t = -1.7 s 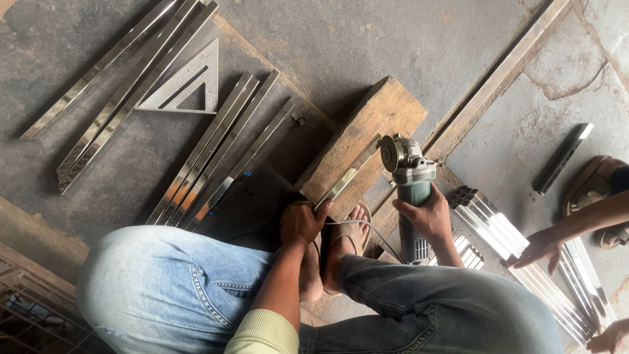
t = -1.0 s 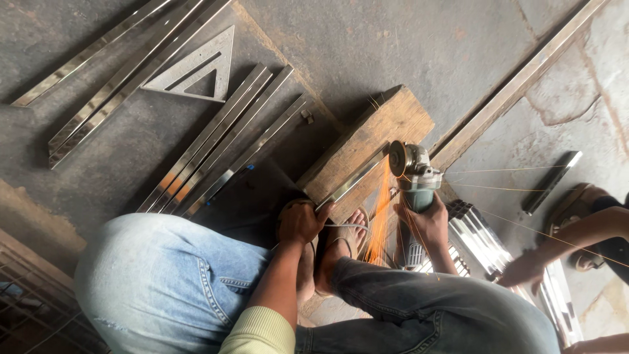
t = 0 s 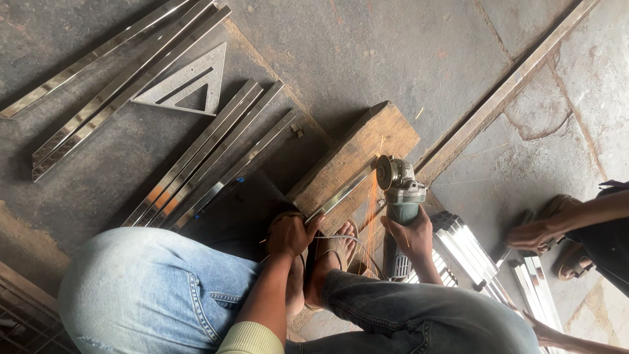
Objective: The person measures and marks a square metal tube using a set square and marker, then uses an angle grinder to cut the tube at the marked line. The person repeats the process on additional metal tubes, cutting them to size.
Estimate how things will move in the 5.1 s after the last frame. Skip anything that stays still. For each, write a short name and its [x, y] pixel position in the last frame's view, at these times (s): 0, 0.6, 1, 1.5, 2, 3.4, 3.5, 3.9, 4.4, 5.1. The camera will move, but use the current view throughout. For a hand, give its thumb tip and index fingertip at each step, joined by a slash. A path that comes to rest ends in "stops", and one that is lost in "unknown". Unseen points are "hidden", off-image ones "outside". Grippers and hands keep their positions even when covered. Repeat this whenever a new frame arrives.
green angle grinder: [402, 210] [402, 209] [403, 208] [403, 208] [403, 205] [401, 214] [401, 215] [405, 218] [407, 226] [408, 211]
square steel tube: [312, 217] [311, 218] [312, 219] [312, 218] [312, 218] [296, 211] [294, 211] [277, 205] [225, 168] [238, 166]
left hand: [327, 213]/[302, 229] [326, 213]/[304, 237] [328, 212]/[303, 234] [328, 211]/[304, 232] [328, 211]/[303, 230] [310, 198]/[306, 223] [305, 195]/[300, 220] [307, 209]/[282, 205] [293, 172]/[261, 165] [298, 178]/[256, 174]
right hand: [385, 219]/[400, 211] [384, 218]/[400, 208] [384, 216]/[399, 207] [385, 216]/[399, 210] [387, 215]/[402, 203] [379, 217]/[395, 209] [378, 218]/[395, 210] [382, 218]/[400, 210] [382, 231]/[394, 216] [395, 231]/[403, 209]

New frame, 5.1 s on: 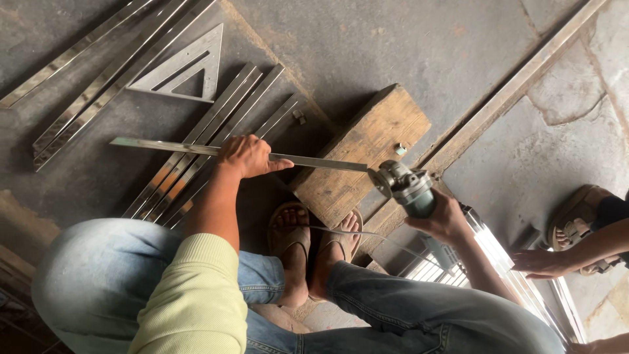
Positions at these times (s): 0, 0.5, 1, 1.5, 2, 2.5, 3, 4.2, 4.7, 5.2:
green angle grinder: [418, 202] [423, 199] [423, 198] [423, 199] [424, 198] [424, 197] [426, 196] [434, 191] stops
right hand: [404, 222]/[413, 199] [406, 217]/[417, 191] [406, 215]/[418, 191] [406, 215]/[418, 192] [407, 215]/[419, 192] [408, 215]/[420, 191] [415, 215]/[422, 191] [424, 211]/[431, 191] [423, 211]/[430, 189] [423, 209]/[429, 186]

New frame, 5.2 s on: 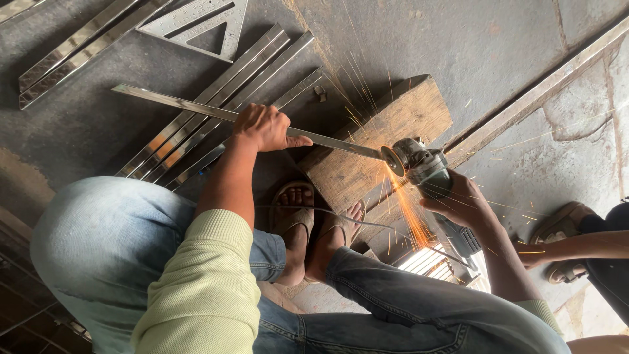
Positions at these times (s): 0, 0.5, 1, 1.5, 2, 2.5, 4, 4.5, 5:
green angle grinder: [436, 186] [435, 185] [434, 184] [435, 184] [434, 184] [431, 182] [410, 200] [393, 208] [395, 215]
square steel tube: [249, 121] [248, 121] [248, 121] [248, 121] [248, 121] [249, 121] [273, 161] [287, 183] [290, 187]
left hand: [318, 145]/[273, 135] [317, 145]/[271, 136] [318, 144]/[273, 135] [318, 145]/[272, 135] [318, 145]/[272, 136] [319, 145]/[273, 135] [301, 157]/[275, 155] [309, 180]/[290, 185] [310, 185]/[292, 187]
right hand: [422, 205]/[431, 183] [420, 203]/[428, 180] [419, 203]/[429, 179] [421, 203]/[431, 182] [421, 203]/[428, 180] [415, 196]/[425, 173] [391, 210]/[410, 200] [381, 217]/[403, 210] [382, 221]/[411, 209]

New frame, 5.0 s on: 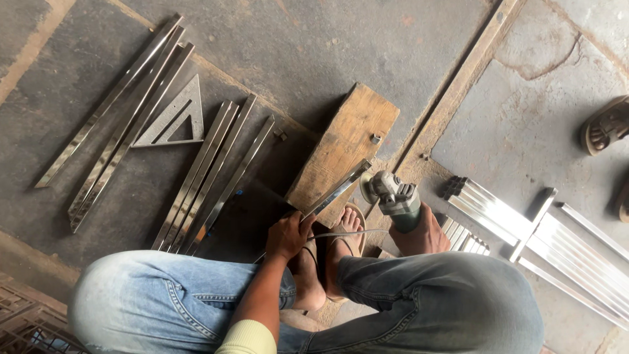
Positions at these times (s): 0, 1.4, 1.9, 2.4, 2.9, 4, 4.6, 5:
green angle grinder: [403, 211] [394, 212] [392, 211] [393, 211] [390, 210] [391, 209] [397, 206] [398, 206]
right hand: [392, 222]/[416, 200] [380, 213]/[409, 190] [377, 212]/[407, 188] [381, 219]/[408, 196] [374, 207]/[405, 178] [374, 203]/[405, 175] [380, 200]/[410, 175] [382, 203]/[411, 179]

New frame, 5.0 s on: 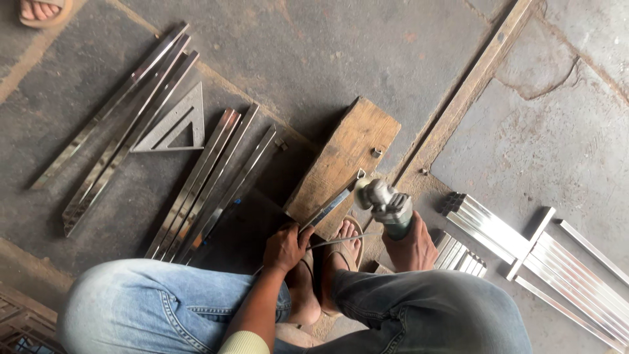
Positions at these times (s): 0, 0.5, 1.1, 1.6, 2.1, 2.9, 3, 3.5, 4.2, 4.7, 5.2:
green angle grinder: [396, 220] [397, 218] [405, 218] [407, 202] [413, 208] [417, 199] [421, 201] [399, 193] [407, 205] [390, 199] [394, 208]
square steel tube: [299, 233] [299, 231] [298, 230] [298, 230] [294, 230] [293, 225] [292, 226] [288, 226] [284, 227] stops
left hand: [315, 224]/[301, 229] [314, 224]/[300, 230] [313, 221]/[300, 225] [313, 223]/[298, 228] [312, 219]/[297, 227] [307, 212]/[297, 223] [308, 214]/[295, 223] [305, 216]/[294, 223] [303, 215]/[288, 225] [297, 208]/[291, 226] [292, 198]/[283, 230]
right hand: [380, 216]/[410, 194] [384, 218]/[412, 191] [390, 215]/[418, 186] [402, 215]/[419, 180] [403, 221]/[423, 193] [411, 209]/[430, 176] [416, 211]/[435, 181] [398, 204]/[416, 173] [402, 218]/[424, 193] [383, 205]/[406, 180] [382, 217]/[403, 192]

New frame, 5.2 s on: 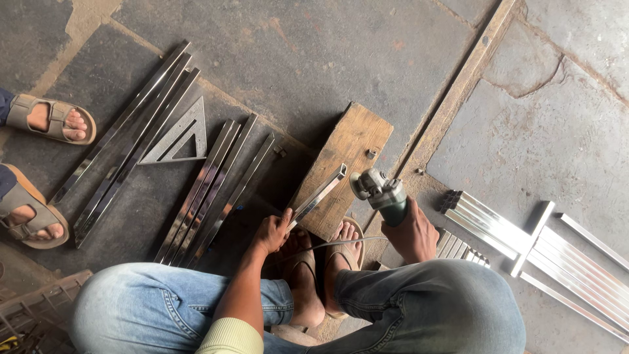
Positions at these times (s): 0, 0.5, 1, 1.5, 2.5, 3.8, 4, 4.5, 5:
green angle grinder: [393, 208] [396, 205] [425, 225] [429, 231] [431, 235] [422, 211] stops
square steel tube: [285, 228] [286, 227] [251, 202] [259, 197] stops
square steel tube: [214, 189] [214, 189] [214, 189] [218, 188] [241, 204] [239, 186] stops
left hand: [293, 205]/[287, 237] [301, 208]/[292, 216] [267, 197]/[259, 195] [241, 181]/[232, 174] [292, 187]/[278, 198] [294, 176]/[285, 188] stops
right hand: [382, 218]/[401, 193] [392, 218]/[404, 194] [406, 238]/[427, 222] [406, 241]/[429, 229] [408, 245]/[428, 230] [415, 232]/[422, 207] [416, 233]/[423, 207] stops

